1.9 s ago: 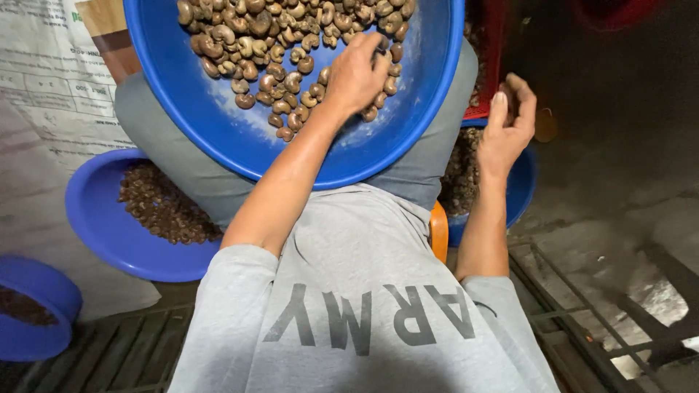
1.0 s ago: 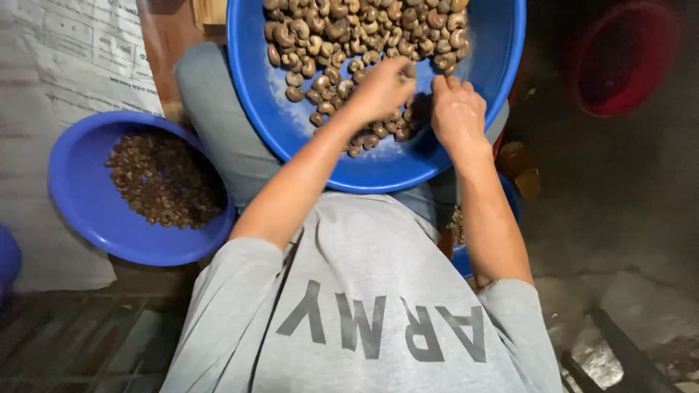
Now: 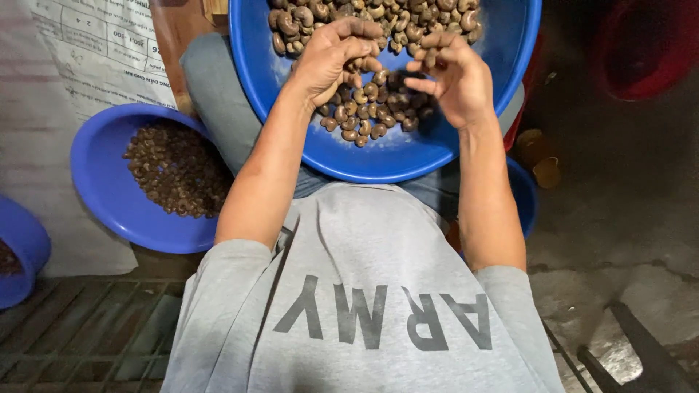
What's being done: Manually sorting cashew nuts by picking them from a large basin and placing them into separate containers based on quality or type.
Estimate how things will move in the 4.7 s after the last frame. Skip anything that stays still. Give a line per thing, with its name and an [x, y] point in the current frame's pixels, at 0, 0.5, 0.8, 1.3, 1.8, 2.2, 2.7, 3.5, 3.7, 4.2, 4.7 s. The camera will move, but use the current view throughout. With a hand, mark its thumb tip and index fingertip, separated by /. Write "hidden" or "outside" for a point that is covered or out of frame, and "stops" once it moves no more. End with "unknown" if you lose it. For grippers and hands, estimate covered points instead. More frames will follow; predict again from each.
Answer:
handful of cashew nuts: [354, 66] [354, 61] [354, 64] [363, 52] [363, 51] [362, 51] [358, 41] [352, 50] [350, 47] [350, 48] [345, 52]
left hand: [370, 49]/[377, 31] [361, 57]/[357, 61] [356, 62]/[353, 63] [376, 39]/[371, 44] [384, 41]/[381, 45] [376, 53]/[372, 48] [359, 10]/[376, 9] [370, 45]/[364, 35] [369, 47]/[360, 35] [364, 22]/[365, 13] [354, 18]/[369, 12]
right hand: [445, 51]/[428, 38] [413, 54]/[408, 47] [397, 59]/[407, 48] [406, 69]/[411, 50] [455, 22]/[448, 14] [437, 24]/[437, 25] [393, 64]/[401, 60] [402, 38]/[406, 46] [397, 43]/[397, 40] [380, 52]/[387, 31] [376, 64]/[392, 35]

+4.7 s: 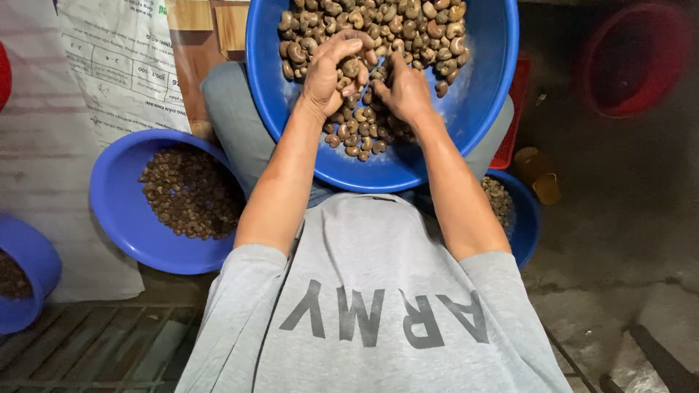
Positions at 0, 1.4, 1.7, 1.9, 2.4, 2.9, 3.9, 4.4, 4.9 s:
handful of cashew nuts: [349, 74] [339, 71] [343, 65] [366, 85] [390, 87] [527, 129] [499, 203] hidden hidden
left hand: [356, 45]/[369, 39] [343, 39]/[356, 42] [347, 35]/[352, 35] [374, 56]/[369, 51] [399, 89]/[398, 53] [396, 77]/[403, 67] [378, 57]/[386, 42] [389, 91]/[392, 86] [379, 71]/[390, 51]
right hand: [377, 87]/[392, 62] [398, 61]/[400, 91] [383, 63]/[385, 72] [380, 58]/[365, 76] [398, 58]/[384, 65] [558, 111]/[541, 106] [511, 192]/[520, 194] [463, 101]/[472, 81] [403, 75]/[409, 63]

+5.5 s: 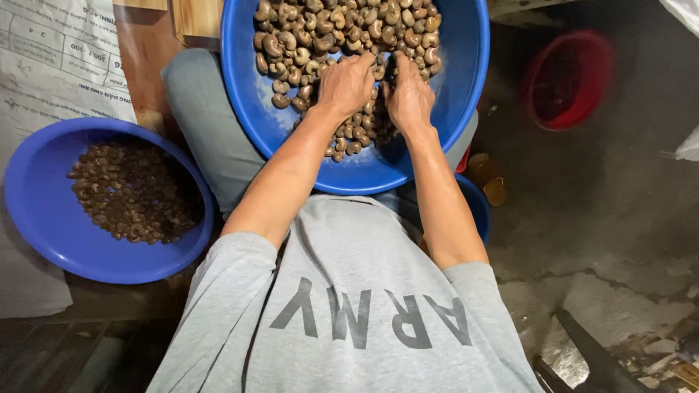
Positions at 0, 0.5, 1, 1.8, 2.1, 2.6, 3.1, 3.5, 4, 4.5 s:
small handful of brown cashew nuts: hidden [416, 91] [430, 93] [412, 92] [424, 83] [414, 102] [412, 98] [480, 81] [499, 102] [497, 101]
handful of cashew nuts: hidden hidden [366, 68] [359, 69] [361, 73] [360, 74] [366, 74] [380, 79] [408, 85] [413, 102]
left hand: [363, 71]/[365, 76] [381, 72]/[375, 75] [380, 54]/[383, 60] [369, 58]/[375, 55] [371, 73]/[375, 72] [378, 64]/[377, 60] [384, 72]/[371, 50] [399, 63]/[399, 69] [424, 92]/[432, 72] [431, 104]/[431, 101]
right hand: [390, 84]/[401, 53] [402, 94]/[405, 85] [448, 70]/[431, 79] [395, 87]/[410, 74] [415, 70]/[416, 69] [400, 88]/[411, 90] [397, 90]/[413, 67] [504, 77]/[485, 60] [523, 79]/[501, 96] [520, 79]/[498, 95]

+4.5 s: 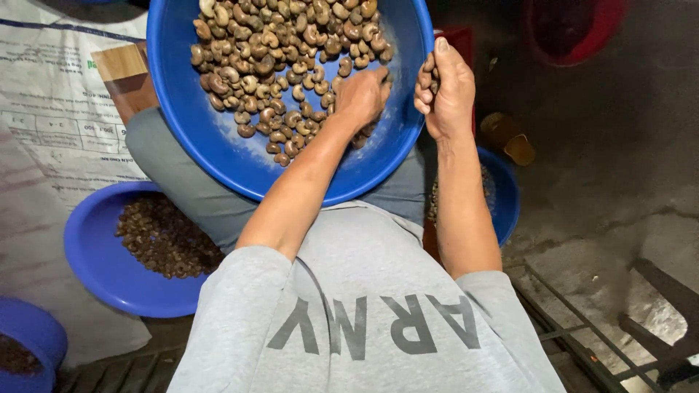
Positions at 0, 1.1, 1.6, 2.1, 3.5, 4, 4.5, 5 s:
handful of cashew nuts: [367, 90] [299, 90] [299, 91] [298, 91] [275, 106] [240, 99] [258, 115] [259, 91]
left hand: [387, 86]/[386, 83] [304, 78]/[313, 67] [314, 82]/[309, 71] [312, 85]/[303, 65] [288, 92]/[292, 76] [259, 86]/[255, 72] [274, 113]/[277, 103] [278, 85]/[265, 67]
right hand: [445, 44]/[430, 67] [370, 89]/[372, 68] [364, 72]/[372, 62] [357, 85]/[363, 66] [291, 33]/[293, 47] [269, 41]/[283, 33] [327, 95]/[327, 99] [349, 86]/[328, 52]

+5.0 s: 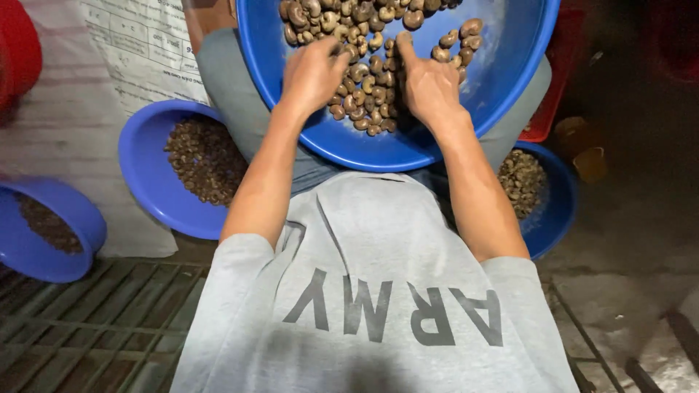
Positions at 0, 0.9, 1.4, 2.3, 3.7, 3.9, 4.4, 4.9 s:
handful of cashew nuts: [323, 63] [276, 49] [307, 58] [282, 37] [326, 52] [303, 41] [288, 38] [357, 68]
left hand: [345, 60]/[335, 37] [260, 23]/[285, 18] [320, 54]/[317, 26] [270, 15]/[291, 7] [347, 53]/[341, 53] [304, 22]/[308, 14] [274, 13]/[285, 3] [363, 43]/[361, 38]
right hand: [419, 74]/[407, 32] [380, 61]/[379, 32] [373, 83]/[360, 60] [353, 69]/[345, 48] [365, 32]/[367, 12] [389, 36]/[373, 23] [365, 30]/[368, 41] [368, 46]/[358, 53]

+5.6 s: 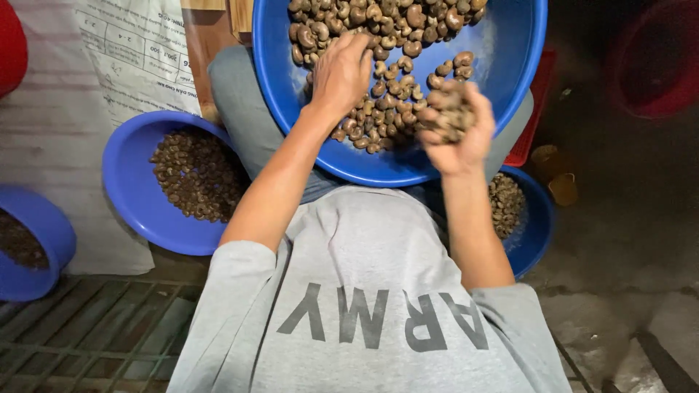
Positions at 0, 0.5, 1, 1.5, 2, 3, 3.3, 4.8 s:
handful of cashew nuts: [449, 112] [530, 183] [502, 217] hidden hidden hidden hidden hidden
handful of cashew nuts: hidden hidden hidden [349, 55] [354, 74] [323, 66] [311, 67] [304, 64]
left hand: [365, 55]/[369, 41] [356, 50]/[359, 42] [366, 59]/[357, 40] [365, 48]/[365, 55] [367, 76]/[358, 70] [335, 60]/[329, 46] [309, 41]/[317, 43] [311, 50]/[310, 42]
right hand: [470, 85]/[447, 83] [557, 173]/[543, 166] [522, 216]/[509, 205] [539, 136]/[564, 125] [389, 58]/[385, 36] [385, 44]/[383, 36] [388, 29]/[393, 49] [347, 89]/[348, 65]

